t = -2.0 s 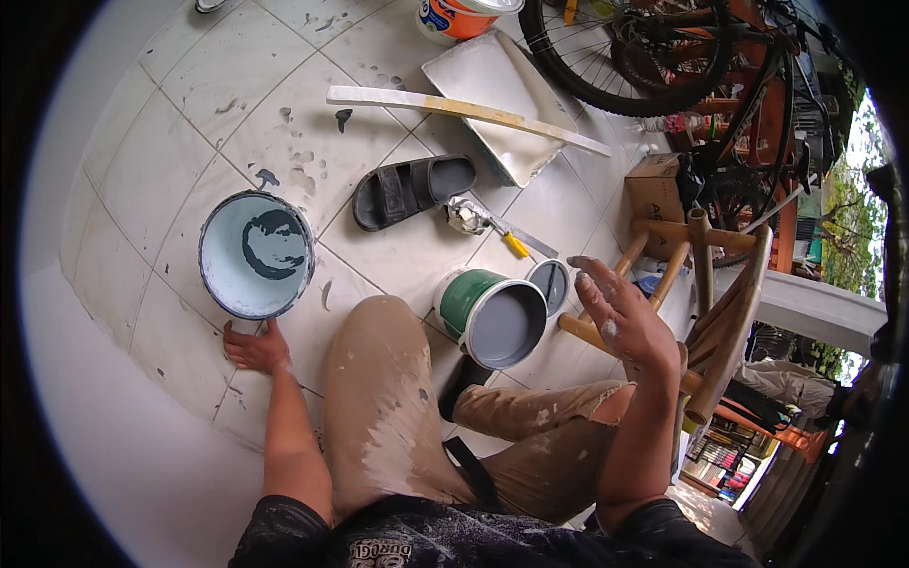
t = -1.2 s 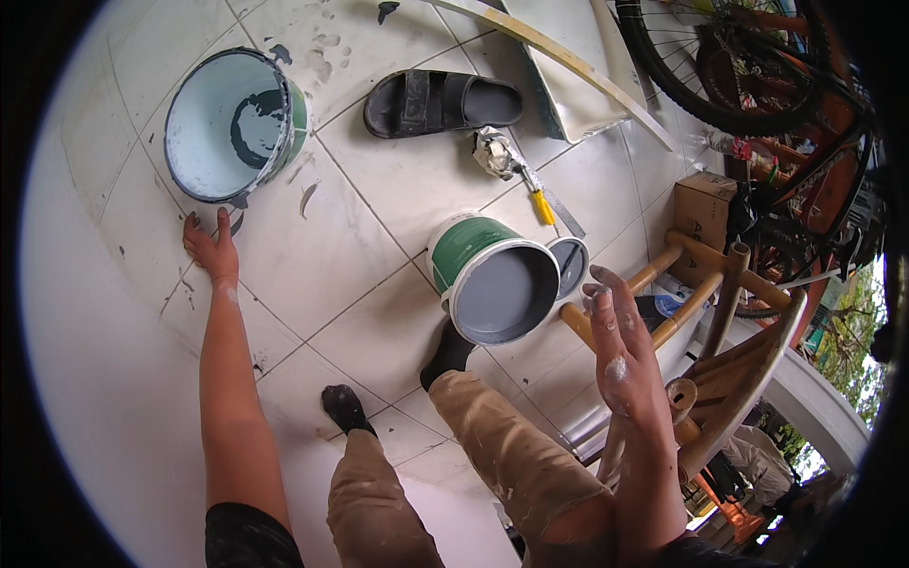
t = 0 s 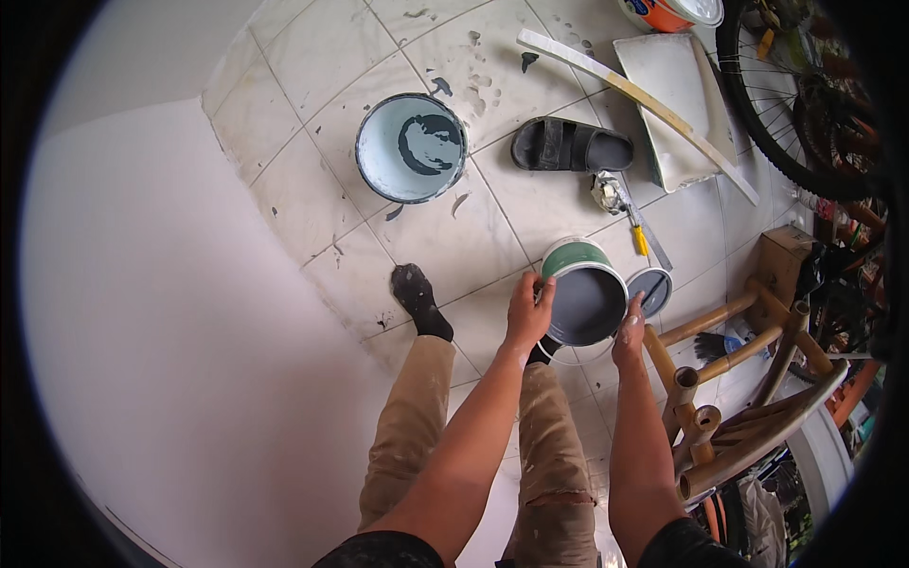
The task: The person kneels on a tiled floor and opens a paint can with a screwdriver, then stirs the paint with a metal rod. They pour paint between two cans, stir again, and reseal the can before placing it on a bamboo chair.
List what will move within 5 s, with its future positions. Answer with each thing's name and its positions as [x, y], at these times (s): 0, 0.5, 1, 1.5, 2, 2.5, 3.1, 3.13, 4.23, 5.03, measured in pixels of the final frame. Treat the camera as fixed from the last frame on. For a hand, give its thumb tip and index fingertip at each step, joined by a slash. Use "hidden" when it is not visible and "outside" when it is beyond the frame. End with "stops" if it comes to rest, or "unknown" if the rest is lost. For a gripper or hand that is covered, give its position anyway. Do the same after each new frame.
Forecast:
green paint can with white rim and gray paint: [582, 294] [479, 288] [412, 277] [418, 278] [408, 269] [410, 245] [413, 251] [413, 252] [390, 279] [378, 260]
left hand: [553, 276]/[541, 283] [439, 289]/[439, 304] [374, 265]/[378, 281] [371, 255]/[371, 275] [364, 246]/[367, 269] [360, 215]/[366, 241] [365, 211]/[368, 239] [366, 212]/[368, 240] [346, 259]/[362, 282] [313, 336]/[344, 349]
right hand: [643, 292]/[617, 293] [554, 257]/[550, 267] [501, 245]/[513, 245] [519, 266]/[503, 268] [503, 250]/[492, 247] [490, 214]/[477, 238] [490, 222]/[474, 245] [490, 223]/[473, 246] [505, 240]/[495, 276] [637, 255]/[560, 282]

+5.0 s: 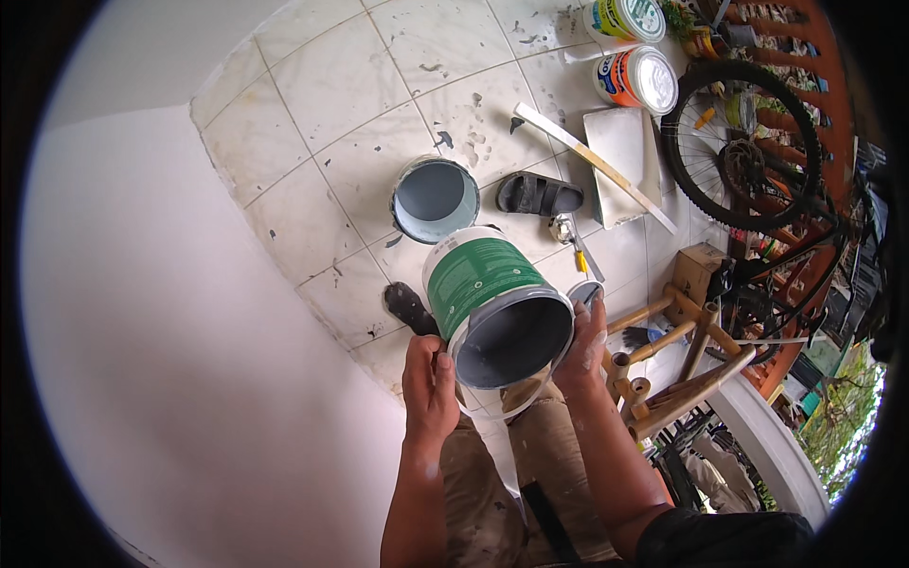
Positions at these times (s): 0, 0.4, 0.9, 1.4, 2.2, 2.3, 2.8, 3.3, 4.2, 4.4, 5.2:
green paint can with white rim and gray paint: [494, 307] [486, 309] [515, 325] [638, 356] [581, 308] [581, 310] [568, 319] stops
round white paint can lid: [584, 295] [584, 295] [584, 295] [584, 295] [584, 295] [584, 295] [584, 295] [584, 295] [575, 305] [575, 305] [601, 287]
thin gray metal stirring rod: [582, 307] [582, 307] [582, 307] [582, 307] [582, 307] [582, 307] [571, 304] [572, 318] [546, 341] [552, 339] [578, 330]
left hand: [446, 354]/[446, 359] [428, 384]/[429, 386] [429, 428]/[425, 407] [505, 399]/[480, 381] [491, 277]/[488, 285] [488, 275]/[484, 282] [520, 345]/[509, 328] [585, 333]/[590, 315] [593, 286]/[590, 286] [591, 285]/[586, 285] [597, 262]/[595, 255]
right hand: [601, 291]/[558, 306] [594, 303]/[552, 321] [607, 328]/[560, 336] [613, 349]/[581, 354] [562, 299]/[534, 302] [559, 298]/[537, 304] [552, 325]/[557, 326] [547, 334]/[548, 335] [515, 354]/[515, 356] [521, 352]/[521, 354] [553, 363]/[556, 361]

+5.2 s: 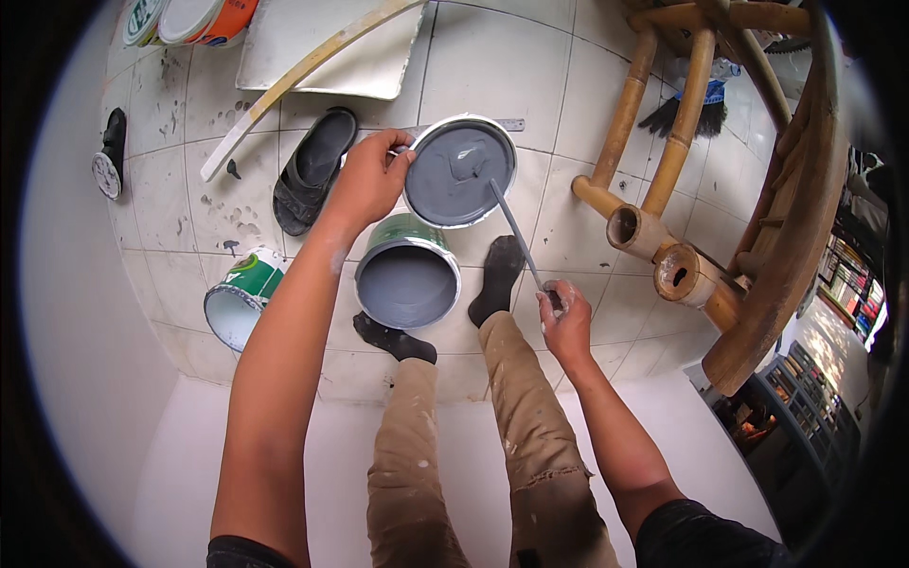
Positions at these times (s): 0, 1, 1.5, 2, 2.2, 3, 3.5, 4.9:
round white paint can lid: [459, 170] [369, 281] [326, 270] [298, 269] [266, 273] [240, 309] [308, 295] [409, 294]
thin gray metal stirring rod: [520, 239] [454, 276] [419, 282] [392, 282] [368, 290] [354, 354] [408, 368] [532, 333]
left hand: [411, 155]/[408, 144] [311, 267]/[313, 252] [267, 274]/[270, 261] [250, 293]/[253, 276] [220, 315]/[226, 298] [208, 375]/[215, 353] [265, 358]/[270, 342] [408, 361]/[411, 346]
right hand: [543, 298]/[547, 291] [520, 295]/[518, 284] [484, 300]/[479, 287] [464, 308]/[463, 297] [457, 333]/[458, 321] [462, 428]/[467, 415] [501, 422]/[505, 413] [557, 395]/[561, 390]

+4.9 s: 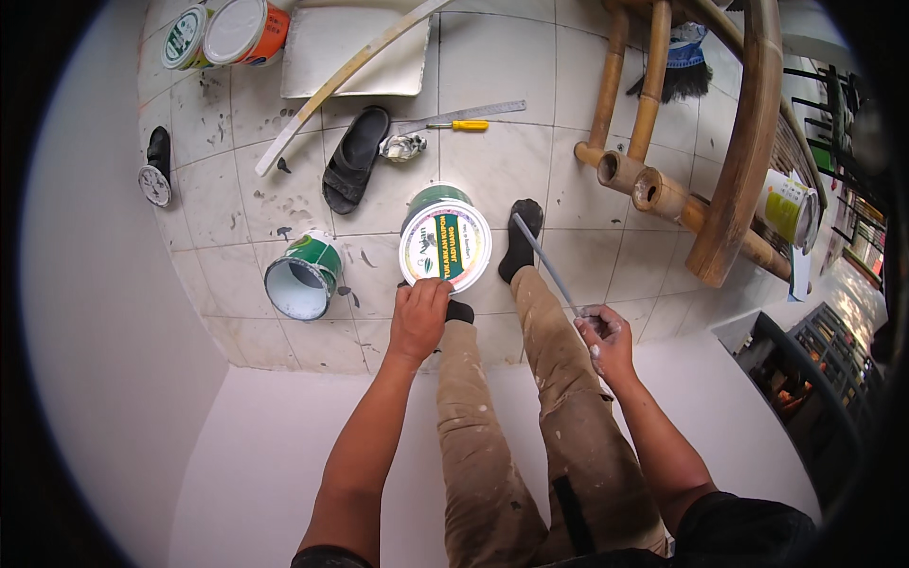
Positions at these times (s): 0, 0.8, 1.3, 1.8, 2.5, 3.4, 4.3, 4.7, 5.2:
thin gray metal stirring rod: [547, 264] [552, 257] [487, 139] [450, 136] [502, 156] [439, 126] [553, 130] [388, 165] [324, 229]
left hand: [448, 300]/[449, 285] [451, 294]/[454, 285] [390, 240]/[375, 255] [404, 235]/[380, 249] [404, 261]/[416, 278] [388, 234]/[383, 252] [396, 228]/[382, 246] [402, 227]/[389, 242] [416, 221]/[397, 237]
right hand: [577, 322]/[580, 319] [580, 312]/[583, 310] [494, 193]/[498, 195] [471, 183]/[477, 183] [504, 205]/[505, 204] [458, 163]/[466, 164] [549, 169]/[548, 170] [437, 169]/[441, 170] [368, 206]/[372, 201]

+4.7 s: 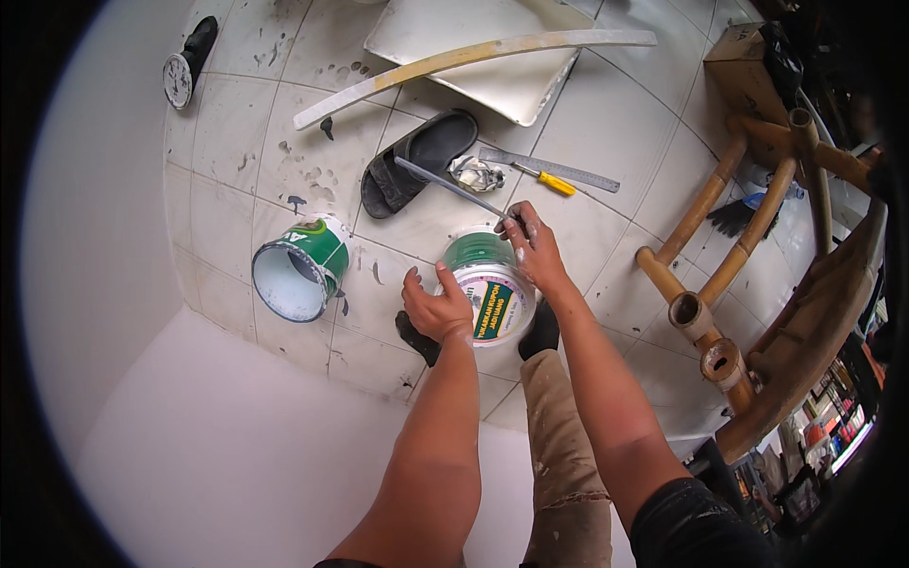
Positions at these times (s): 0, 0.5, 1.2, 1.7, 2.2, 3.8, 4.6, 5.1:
green paint can with white rim and gray paint: [483, 274] [483, 274] [483, 274] [483, 274] [483, 274] [484, 278] [522, 271] [530, 278]
round white paint can lid: [490, 304] [490, 304] [490, 304] [490, 304] [490, 304] [486, 301] [527, 288] [533, 294]
thin gray metal stirring rod: [454, 189] [351, 233] hidden hidden hidden hidden hidden hidden
yellow-handled screwdriver: [547, 179] [547, 179] [547, 179] [544, 179] [607, 289] [567, 257] [584, 275] [583, 309]
left hand: [439, 264]/[414, 271] [457, 264]/[426, 269] [456, 264]/[425, 270] [447, 265]/[421, 272] [436, 260]/[412, 270] [435, 271]/[412, 258] [469, 314]/[479, 291] [476, 304]/[457, 291]
right hand: [509, 220]/[511, 221] [418, 233]/[424, 227] [465, 181]/[482, 178] [561, 177]/[553, 179] [576, 298]/[577, 283] [558, 257]/[551, 263] [573, 288]/[564, 291] [565, 314]/[561, 317]

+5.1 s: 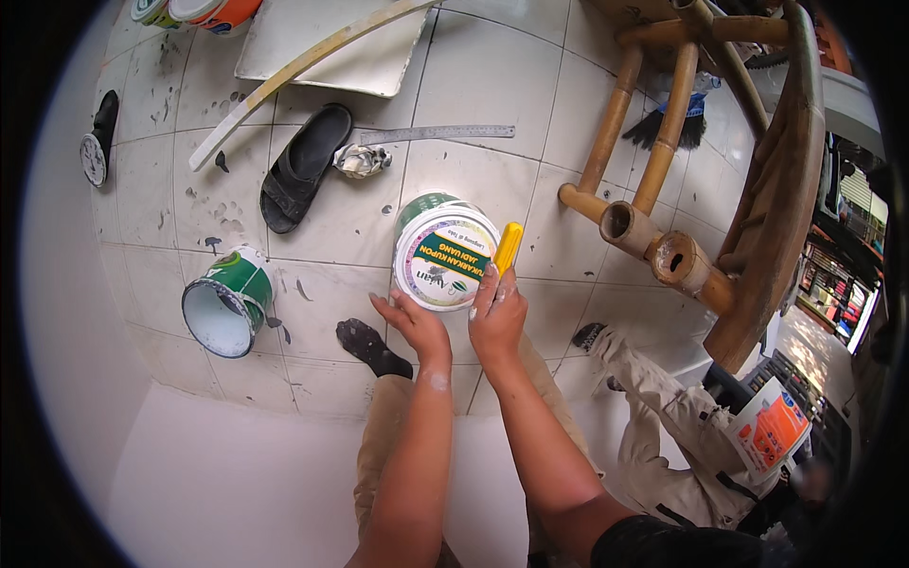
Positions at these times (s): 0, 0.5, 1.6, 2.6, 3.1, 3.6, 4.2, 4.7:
green paint can with white rim and gray paint: [445, 247] [450, 246] [438, 255] [424, 252] [452, 250] [443, 251] [437, 229] [427, 248]
round white paint can lid: [447, 260] [453, 259] [443, 271] [429, 267] [459, 267] [444, 269] [431, 258] [439, 263]
yellow-handled screwdriver: [504, 258] [532, 238] [479, 275] [536, 266] [540, 288] [486, 304] [532, 270] hidden
left hand: [395, 288]/[378, 283] [460, 223]/[425, 185] [401, 253]/[374, 244] [392, 244]/[360, 213] [463, 210]/[460, 178] [461, 201]/[453, 173] [453, 200]/[440, 179] [444, 223]/[447, 193]
right hand: [487, 270]/[487, 276] [520, 235]/[508, 241] [466, 286]/[476, 293] [488, 281]/[492, 282] [480, 285]/[480, 292] [433, 286]/[426, 298] [492, 249]/[479, 256] [487, 264]/[478, 272]

